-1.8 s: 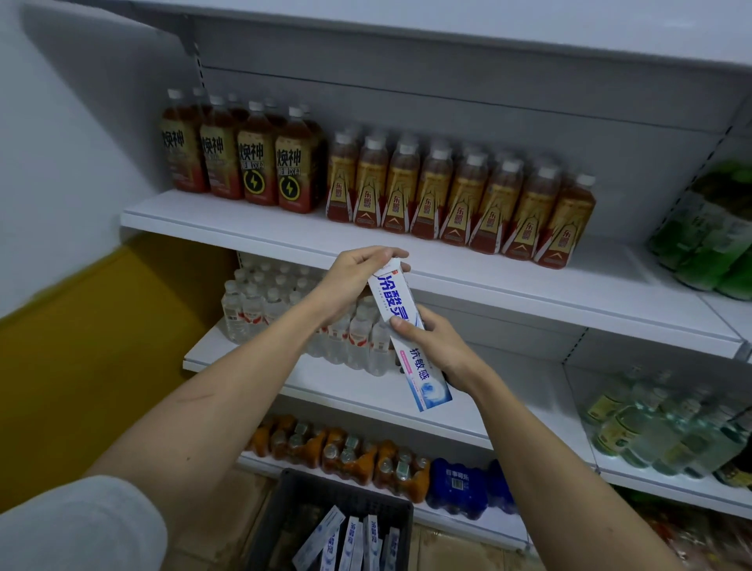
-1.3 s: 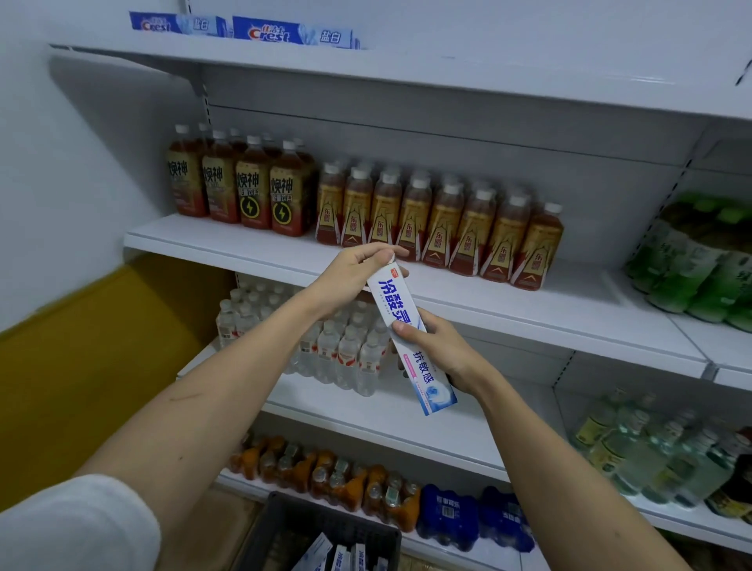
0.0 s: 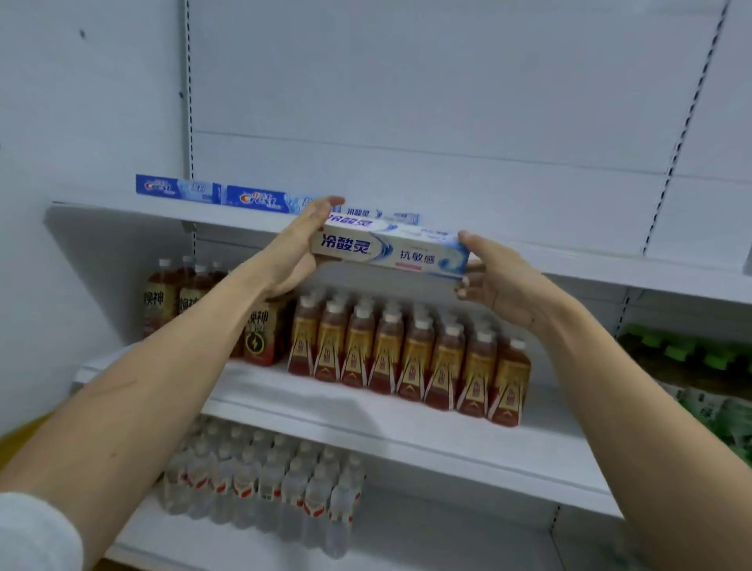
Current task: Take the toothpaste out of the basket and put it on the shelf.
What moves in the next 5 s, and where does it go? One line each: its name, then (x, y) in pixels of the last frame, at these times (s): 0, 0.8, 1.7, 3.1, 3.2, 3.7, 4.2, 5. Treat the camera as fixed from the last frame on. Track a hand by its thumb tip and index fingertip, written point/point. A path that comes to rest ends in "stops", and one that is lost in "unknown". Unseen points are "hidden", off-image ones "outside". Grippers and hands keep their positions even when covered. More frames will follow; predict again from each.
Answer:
white and blue toothpaste box: (391, 246) (444, 180) (471, 223) (466, 222) (466, 222) (466, 222) (466, 222) hidden
left hand: (333, 208)/(347, 206) (405, 173)/(414, 155) (424, 224)/(436, 217) (436, 189)/(423, 193) (433, 194)/(421, 201) (420, 223)/(414, 220) (352, 310)/(356, 313) (258, 569)/outside
right hand: (458, 239)/(442, 253) (478, 192)/(482, 182) (504, 235)/(497, 227) (488, 192)/(494, 204) (481, 184)/(486, 201) (438, 201)/(425, 206) (389, 316)/(368, 316) outside

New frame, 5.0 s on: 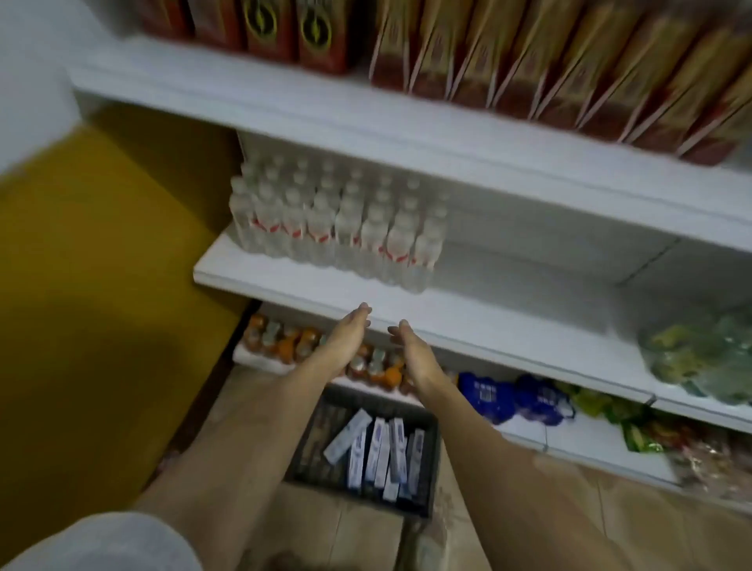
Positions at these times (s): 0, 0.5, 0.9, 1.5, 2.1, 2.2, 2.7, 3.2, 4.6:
white and blue toothpaste box: (398, 449) (398, 449) (399, 443) (398, 446) (398, 444) (396, 443) (369, 419) (486, 331) outside
left hand: (366, 302)/(370, 308) (369, 418)/(369, 425) (391, 450)/(393, 458) (395, 450)/(398, 457) (392, 443)/(400, 460) (384, 435)/(388, 453) (352, 369)/(358, 347) (434, 314)/(434, 288) outside
right hand: (401, 319)/(387, 326) (402, 419)/(399, 431) (402, 460)/(402, 452) (399, 463)/(401, 456) (407, 486)/(408, 459) (408, 485)/(409, 455) (402, 468)/(391, 419) (557, 373)/(557, 326) unknown

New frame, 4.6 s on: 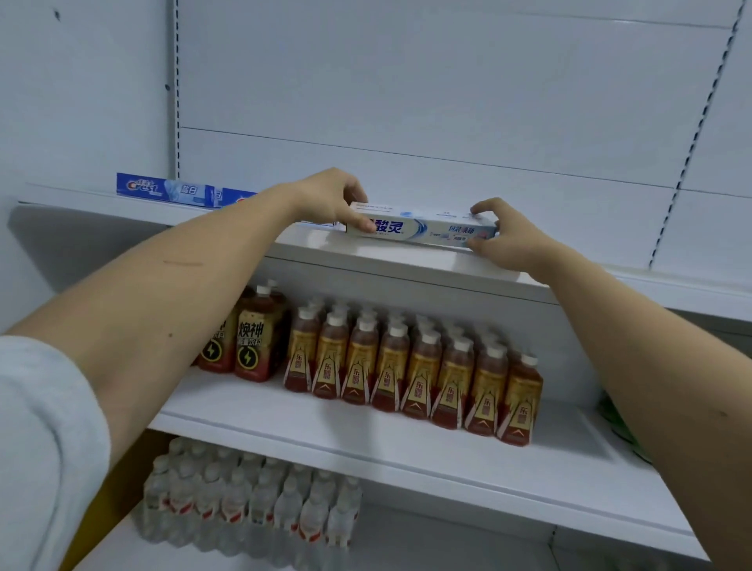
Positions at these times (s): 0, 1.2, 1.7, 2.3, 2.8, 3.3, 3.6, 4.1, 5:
white and blue toothpaste box: (421, 226) (395, 225) (404, 227) stops
right hand: (473, 236)/(472, 211) (444, 218)/(432, 219) unknown

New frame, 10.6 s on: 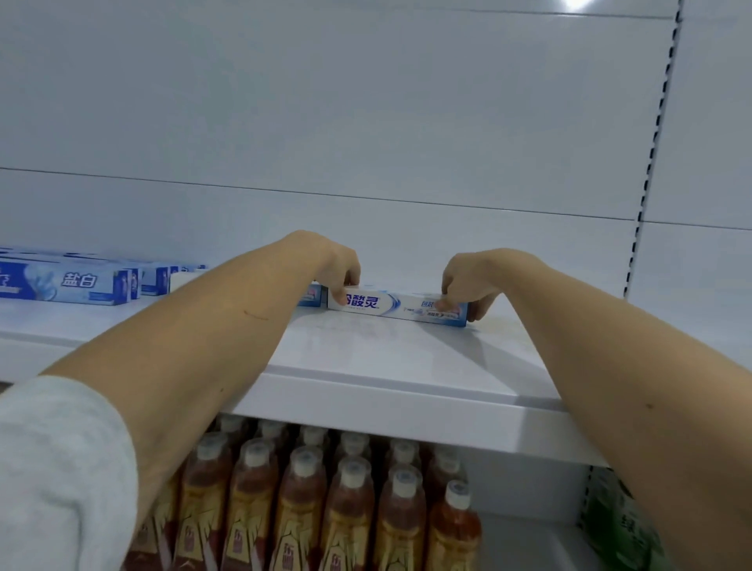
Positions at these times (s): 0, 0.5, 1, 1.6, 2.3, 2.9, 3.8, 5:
white and blue toothpaste box: (396, 306) (394, 305) (377, 316) stops
left hand: (345, 302)/(351, 286) (347, 297)/(352, 266) (249, 163)/(277, 208) outside outside outside outside outside
right hand: (444, 312)/(454, 302) (450, 297)/(455, 283) (376, 195)/(372, 227) outside outside outside outside outside

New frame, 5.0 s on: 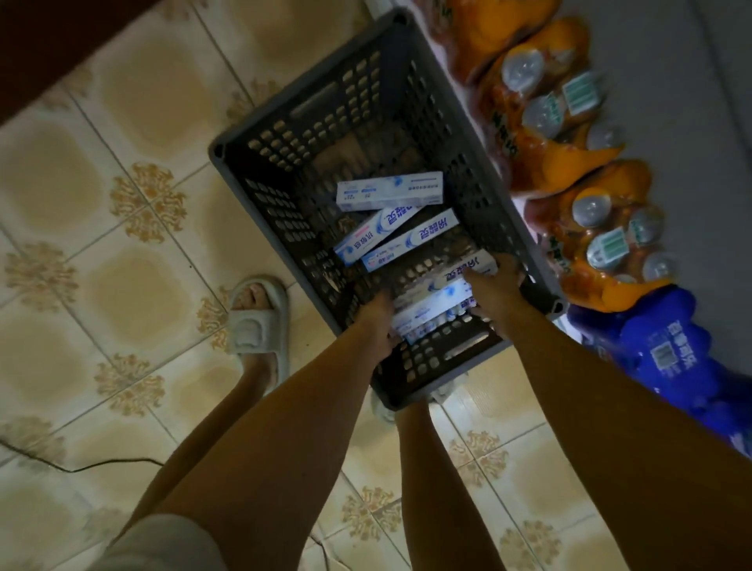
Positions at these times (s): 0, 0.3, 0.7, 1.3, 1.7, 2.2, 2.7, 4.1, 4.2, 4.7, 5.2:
left hand: (392, 292)/(396, 302) (413, 316)/(422, 326) unknown
right hand: (462, 272)/(482, 255) (448, 227)/(496, 189) unknown

